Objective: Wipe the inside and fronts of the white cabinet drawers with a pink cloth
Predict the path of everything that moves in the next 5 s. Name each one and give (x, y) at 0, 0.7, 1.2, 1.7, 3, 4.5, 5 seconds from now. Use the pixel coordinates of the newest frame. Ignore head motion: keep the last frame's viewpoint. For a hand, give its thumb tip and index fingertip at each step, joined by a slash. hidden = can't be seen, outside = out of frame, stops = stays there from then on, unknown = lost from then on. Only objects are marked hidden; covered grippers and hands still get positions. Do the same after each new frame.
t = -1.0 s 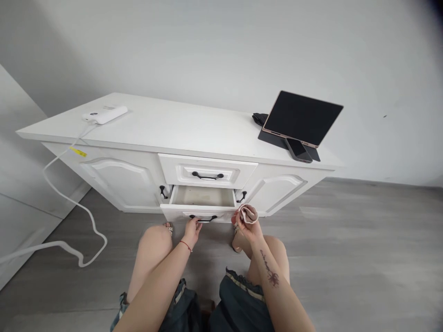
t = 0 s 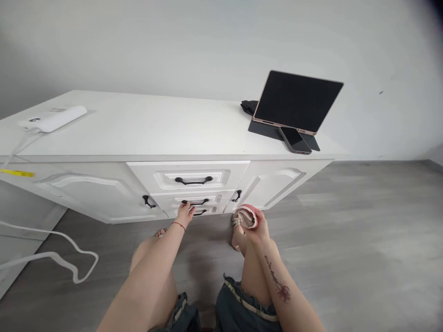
pink cloth: (246, 218) (258, 214) (251, 224) (241, 239) (229, 237) (249, 180) (223, 201)
white drawer with black handle: (192, 176) (192, 176) (192, 176) (192, 176) (192, 178) (189, 230) (192, 235)
left hand: (190, 202)/(186, 203) (185, 204)/(184, 203) (174, 238)/(172, 238) (186, 235)/(183, 237) (184, 182)/(181, 186) (180, 241)/(176, 240) (180, 246)/(177, 245)
right hand: (253, 211)/(251, 208) (263, 211)/(263, 209) unknown

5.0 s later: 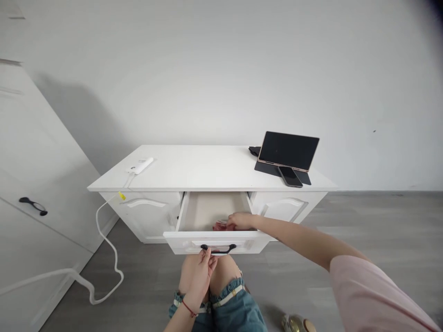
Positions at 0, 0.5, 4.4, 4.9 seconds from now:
pink cloth: (240, 220) (227, 233) (197, 229) (168, 253)
left hand: (211, 250)/(209, 249) (212, 257)/(209, 254) (211, 257)/(212, 260) unknown

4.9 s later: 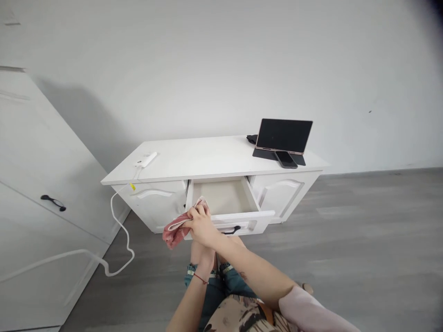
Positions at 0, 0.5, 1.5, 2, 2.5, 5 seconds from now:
pink cloth: (180, 228) (237, 221) (240, 222) (219, 225) (199, 228) (178, 220)
right hand: (188, 226)/(179, 227) (246, 218)/(238, 224) (243, 227)/(238, 227) unknown

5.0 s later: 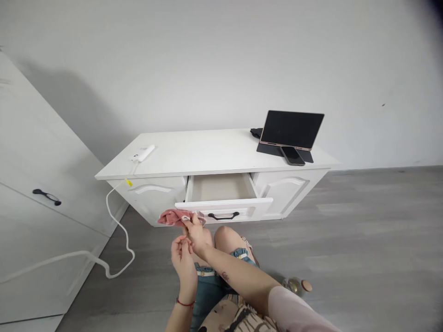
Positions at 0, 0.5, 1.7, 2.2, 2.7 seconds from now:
pink cloth: (177, 219) (208, 196) (276, 226) (274, 229) (278, 234)
white drawer with black handle: (224, 210) (224, 210) (228, 194) (226, 183) (225, 183)
left hand: (186, 238)/(185, 239) (207, 233)/(204, 233) (221, 203)/(217, 206) (220, 188)/(216, 192) (219, 185)/(215, 188)
right hand: (187, 226)/(181, 222) (210, 209)/(208, 200) (276, 225)/(277, 223) (275, 228)/(274, 225) (281, 233)/(280, 234)

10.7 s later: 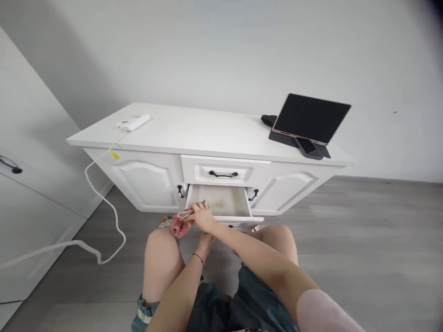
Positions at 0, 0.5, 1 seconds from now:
pink cloth: (184, 221) (244, 219) (256, 221)
right hand: (189, 218)/(182, 221) (244, 220)/(240, 222) (258, 226)/(252, 228)

